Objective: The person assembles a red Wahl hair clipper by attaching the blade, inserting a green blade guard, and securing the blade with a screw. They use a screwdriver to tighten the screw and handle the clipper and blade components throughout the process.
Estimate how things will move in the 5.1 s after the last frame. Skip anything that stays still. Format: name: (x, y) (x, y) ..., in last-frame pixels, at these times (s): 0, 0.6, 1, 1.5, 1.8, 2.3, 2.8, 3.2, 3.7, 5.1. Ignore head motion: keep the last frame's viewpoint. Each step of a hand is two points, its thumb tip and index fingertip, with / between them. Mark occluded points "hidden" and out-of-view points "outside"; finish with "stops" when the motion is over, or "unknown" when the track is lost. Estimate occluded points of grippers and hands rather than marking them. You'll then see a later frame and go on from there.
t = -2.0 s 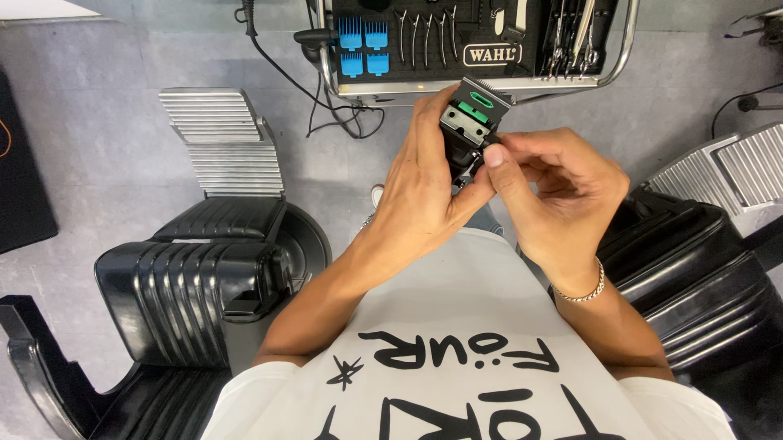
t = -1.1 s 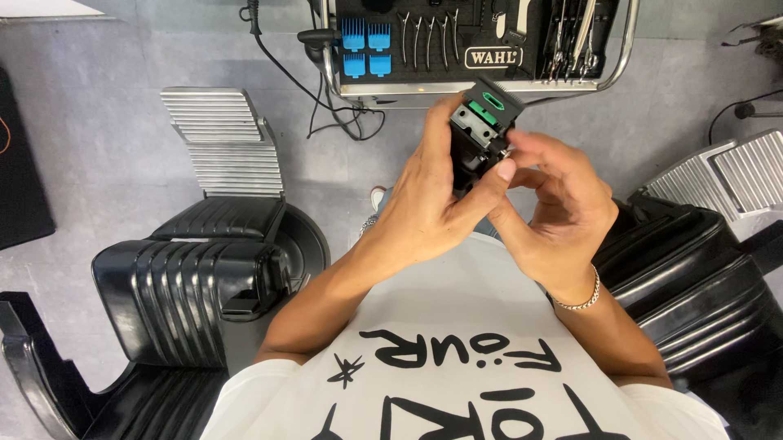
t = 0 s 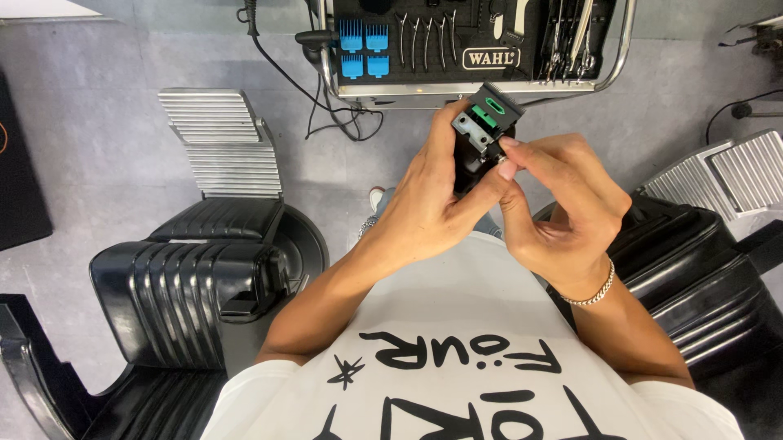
black and red hair clipper with green blade insert: (481, 131) (475, 127) (476, 123) (472, 122) (473, 120) (473, 118) (471, 116) (476, 114) (480, 116) (480, 124)
small silver screw: (502, 158) (499, 149) (500, 145) (498, 141) (501, 137) (501, 140) (496, 137) (502, 130) hidden hidden
left hand: (511, 172)/(476, 102) (509, 160)/(471, 95) (510, 156)/(473, 93) (500, 153)/(464, 96) (501, 150)/(462, 88) (495, 158)/(458, 88) (491, 148)/(460, 86) (503, 158)/(454, 79) (503, 165)/(462, 79) (507, 171)/(453, 96)
right hand: (506, 172)/(515, 142) (507, 163)/(508, 134) (499, 159)/(509, 132) (495, 159)/(502, 133) (495, 161)/(505, 136) (493, 160)/(504, 139) (483, 153)/(494, 122) (506, 144)/(510, 125) (507, 137)/(512, 129) (510, 146)/(521, 138)

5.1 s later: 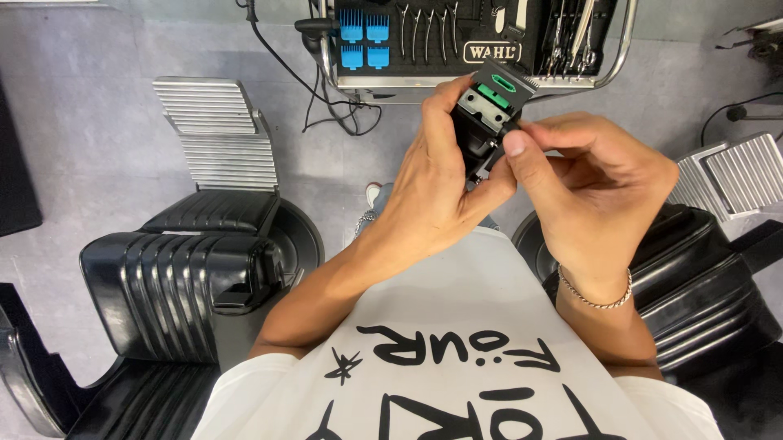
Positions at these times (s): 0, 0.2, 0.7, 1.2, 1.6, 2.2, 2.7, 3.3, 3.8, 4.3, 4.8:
black and red hair clipper with green blade insert: (488, 115) (482, 115) (485, 123) (484, 121) (481, 118) (437, 107) (406, 115) (416, 88) (415, 75) (419, 74) (418, 58)
left hand: (514, 164)/(462, 86) (515, 164)/(457, 84) (513, 166)/(463, 88) (506, 167)/(466, 89) (503, 164)/(466, 86) (462, 136)/(424, 79) (429, 125)/(398, 94) (438, 101)/(407, 72) (439, 86)/(405, 61) (438, 87)/(411, 59) (443, 78)/(409, 44)
right hand: (519, 137)/(530, 129) (510, 136)/(521, 131) (512, 146)/(524, 134) (510, 145)/(517, 146) (505, 142)/(512, 137) (593, 73)/(581, 81) (521, 78)/(523, 76) (490, 29)/(493, 29) (492, 60)/(493, 58) (490, 15)/(502, 11) outside

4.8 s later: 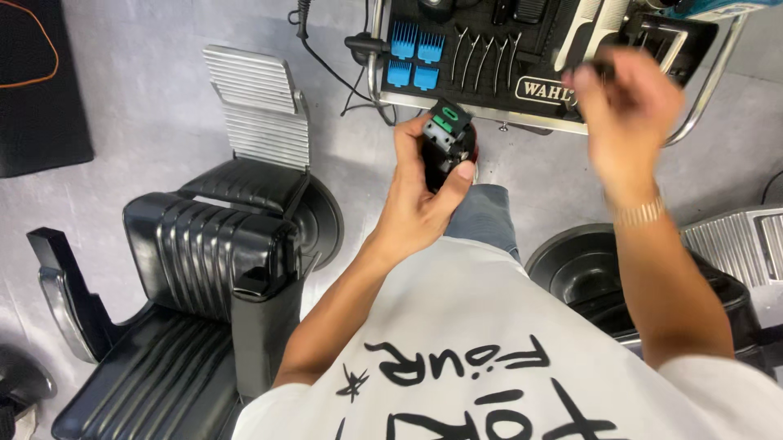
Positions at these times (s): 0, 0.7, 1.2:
black and red hair clipper with green blade insert: (448, 141) (468, 200) (465, 199)
small screwdriver with round black handle: (596, 73) (522, 275) (519, 283)
left hand: (470, 167)/(442, 123) (490, 238)/(462, 171) (487, 236)/(457, 171)
right hand: (587, 79)/(592, 74) (532, 277)/(528, 273) (535, 273)/(509, 279)

